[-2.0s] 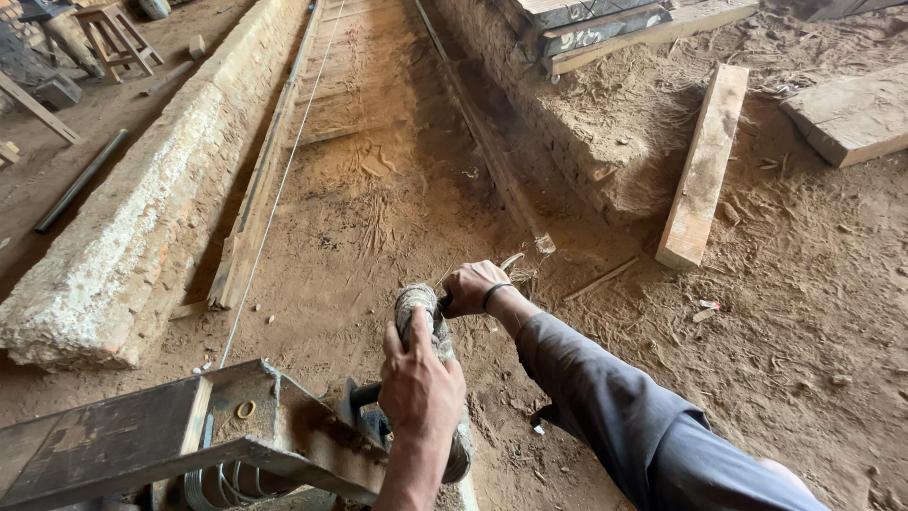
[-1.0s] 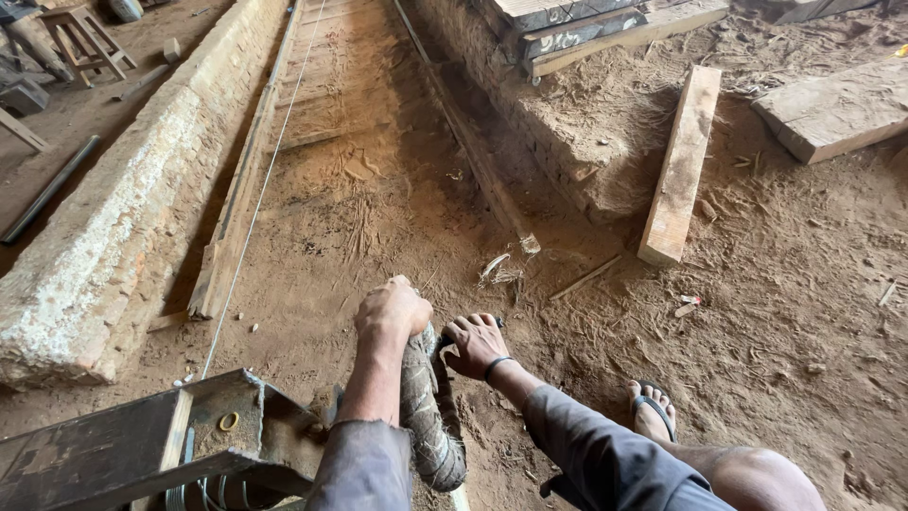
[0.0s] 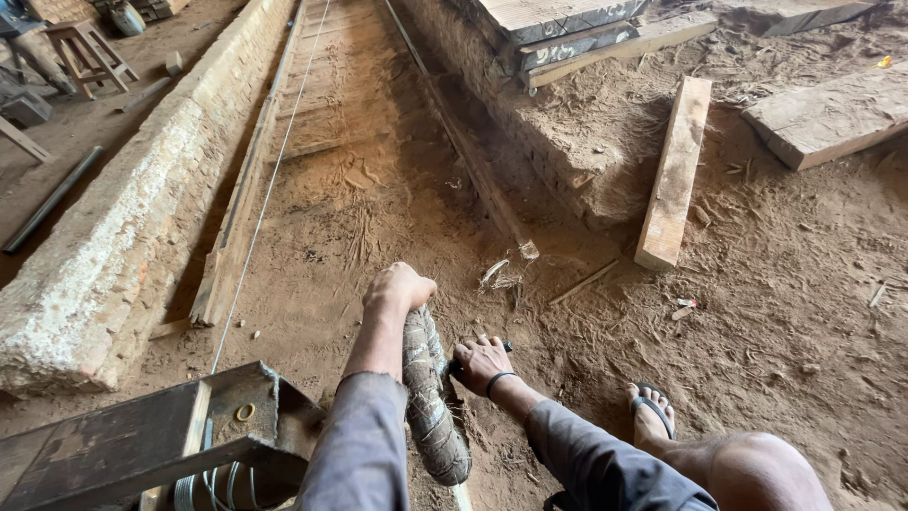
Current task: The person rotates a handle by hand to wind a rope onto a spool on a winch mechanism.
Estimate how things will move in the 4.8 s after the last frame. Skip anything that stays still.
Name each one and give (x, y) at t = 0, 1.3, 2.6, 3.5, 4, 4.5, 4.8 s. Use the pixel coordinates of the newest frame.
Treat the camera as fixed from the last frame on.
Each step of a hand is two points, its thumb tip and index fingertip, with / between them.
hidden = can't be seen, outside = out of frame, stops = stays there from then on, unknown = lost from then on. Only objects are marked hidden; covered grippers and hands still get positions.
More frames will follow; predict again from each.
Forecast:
left hand: (420, 291)/(408, 294) (414, 349)/(385, 291) (419, 347)/(373, 315) (449, 387)/(386, 353) (425, 376)/(380, 328) (421, 364)/(377, 315) (420, 353)/(377, 307)
right hand: (450, 367)/(462, 359) (454, 389)/(466, 381) (459, 420)/(469, 407) (464, 431)/(477, 434) (466, 432)/(479, 431) (466, 435)/(482, 437) (471, 443)/(485, 442)

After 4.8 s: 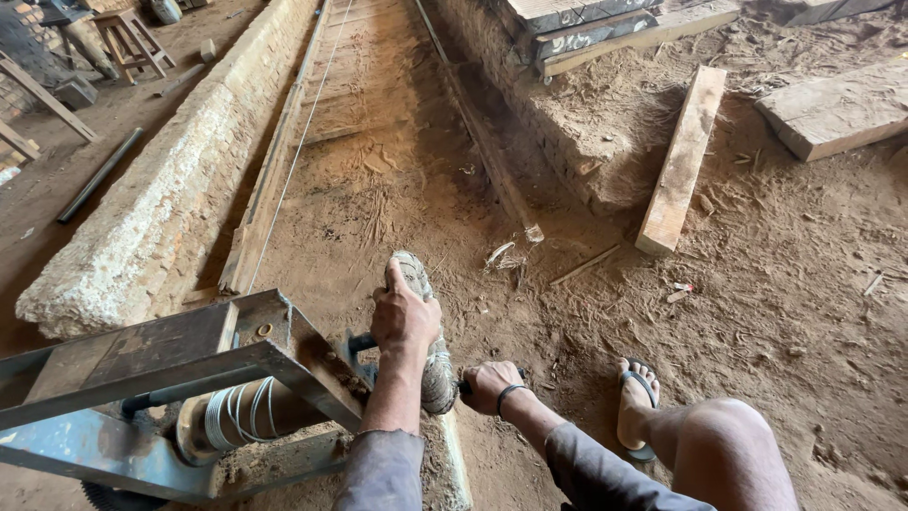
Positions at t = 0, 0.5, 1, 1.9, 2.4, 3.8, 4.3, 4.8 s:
cloth-wrapped winch handwheel with crank handle: (431, 343) (427, 336) (428, 338) (433, 336) (433, 328) (419, 331) stops
left hand: (421, 299)/(385, 258) (411, 290)/(387, 252) (412, 276)/(389, 254) (422, 272)/(404, 259) (426, 269)/(417, 267) (421, 264)/(414, 274) (403, 240)/(394, 246) (387, 340)/(387, 351)
right hand: (465, 390)/(479, 390) (462, 391)/(481, 393) (464, 398)/(482, 397) (452, 419)/(481, 395) (431, 386)/(456, 328) (380, 311)/(392, 252) (383, 303)/(396, 252) (388, 291)/(398, 253)

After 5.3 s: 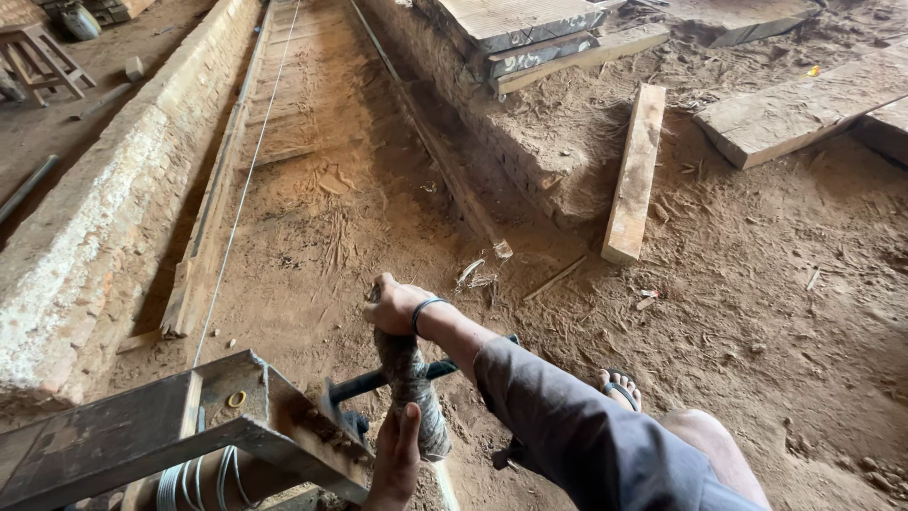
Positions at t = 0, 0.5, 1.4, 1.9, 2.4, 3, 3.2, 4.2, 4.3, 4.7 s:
left hand: (411, 404)/(426, 403) (404, 382)/(428, 387) (396, 348)/(424, 376) (394, 349)/(422, 376) (401, 351)/(414, 368) (428, 361)/(379, 355) (432, 360)/(380, 352) (448, 401)/(392, 362) (449, 399)/(391, 362) (450, 393)/(398, 358)
right hand: (368, 314)/(381, 282) (364, 307)/(380, 289) (373, 305)/(377, 305) (422, 314)/(460, 333) (421, 295)/(453, 311) (418, 274)/(449, 292) (417, 275)/(450, 292) (412, 270)/(440, 283) stops

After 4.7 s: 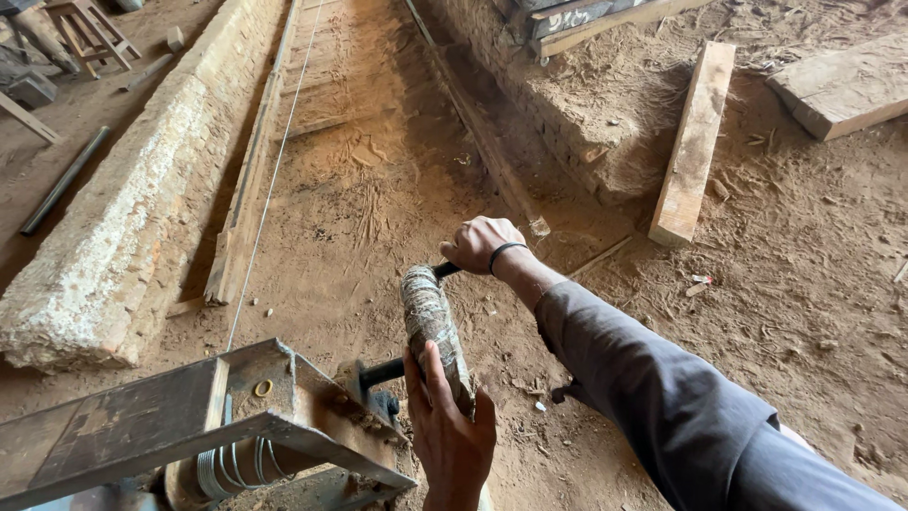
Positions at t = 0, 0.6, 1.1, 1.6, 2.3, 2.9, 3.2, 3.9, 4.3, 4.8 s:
left hand: (478, 385)/(424, 345) (465, 354)/(423, 309) (448, 339)/(412, 283) (432, 327)/(403, 269) (421, 311)/(408, 263) (427, 296)/(416, 263) (433, 293)/(422, 282) (431, 291)/(422, 297) (432, 288)/(422, 296) (428, 265)/(412, 267)
right hand: (443, 248)/(475, 261) (446, 244)/(474, 257) (450, 249)/(470, 258) (445, 282)/(452, 281) (457, 306)/(445, 281) (458, 313)/(451, 293) (459, 319)/(452, 300) (461, 327)/(458, 312) (464, 334)/(463, 318) (462, 339)/(463, 323)

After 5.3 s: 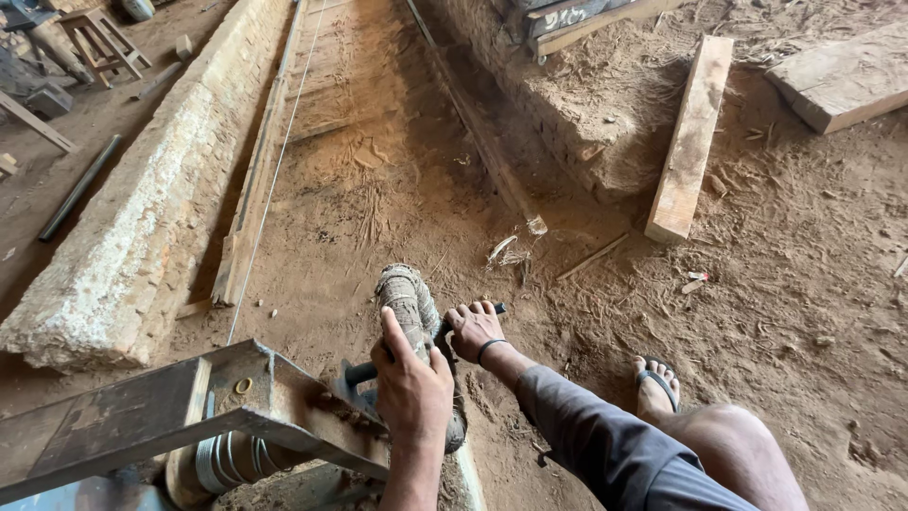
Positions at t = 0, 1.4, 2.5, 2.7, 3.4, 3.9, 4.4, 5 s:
cloth-wrapped winch handwheel with crank handle: (423, 352) (431, 365) (430, 372) (432, 369) (425, 351) (429, 359) (432, 363) (429, 369)
left hand: (431, 343)/(380, 308) (405, 322)/(376, 277) (419, 294)/(396, 287) (424, 284)/(398, 288) (448, 358)/(391, 314) (428, 341)/(383, 296) (421, 331)/(386, 281) (410, 308)/(395, 287)
right hand: (451, 336)/(451, 320) (470, 377)/(463, 356) (480, 404)/(472, 384) (484, 407)/(476, 388) (482, 417)/(479, 392) (481, 426)/(480, 403) (475, 437)/(480, 410) (471, 448)/(477, 417)

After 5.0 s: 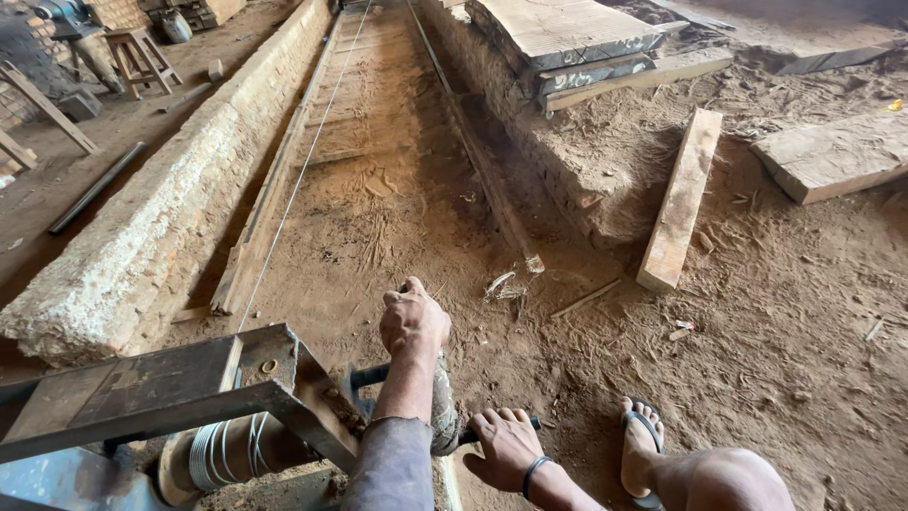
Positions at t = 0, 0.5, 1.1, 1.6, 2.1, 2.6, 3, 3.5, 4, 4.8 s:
cloth-wrapped winch handwheel with crank handle: (434, 378) (432, 377) (434, 372) (437, 366) (430, 361) (422, 359) stops
left hand: (423, 317)/(411, 296) (424, 305)/(413, 299) (430, 295)/(416, 300) (437, 292)/(424, 292) (434, 273)/(419, 277) (437, 395)/(425, 395) (432, 418)/(442, 432) (426, 391)/(450, 408) (418, 370)/(446, 394) (404, 343)/(436, 373)
right hand: (466, 459)/(474, 431) (462, 460)/(468, 432) (459, 432)/(460, 410) (454, 403)/(465, 396) (449, 395)/(469, 386) (447, 392)/(467, 391) (445, 393)/(468, 394) (443, 368)/(464, 372) (439, 353)/(466, 359) (434, 330)/(461, 337)

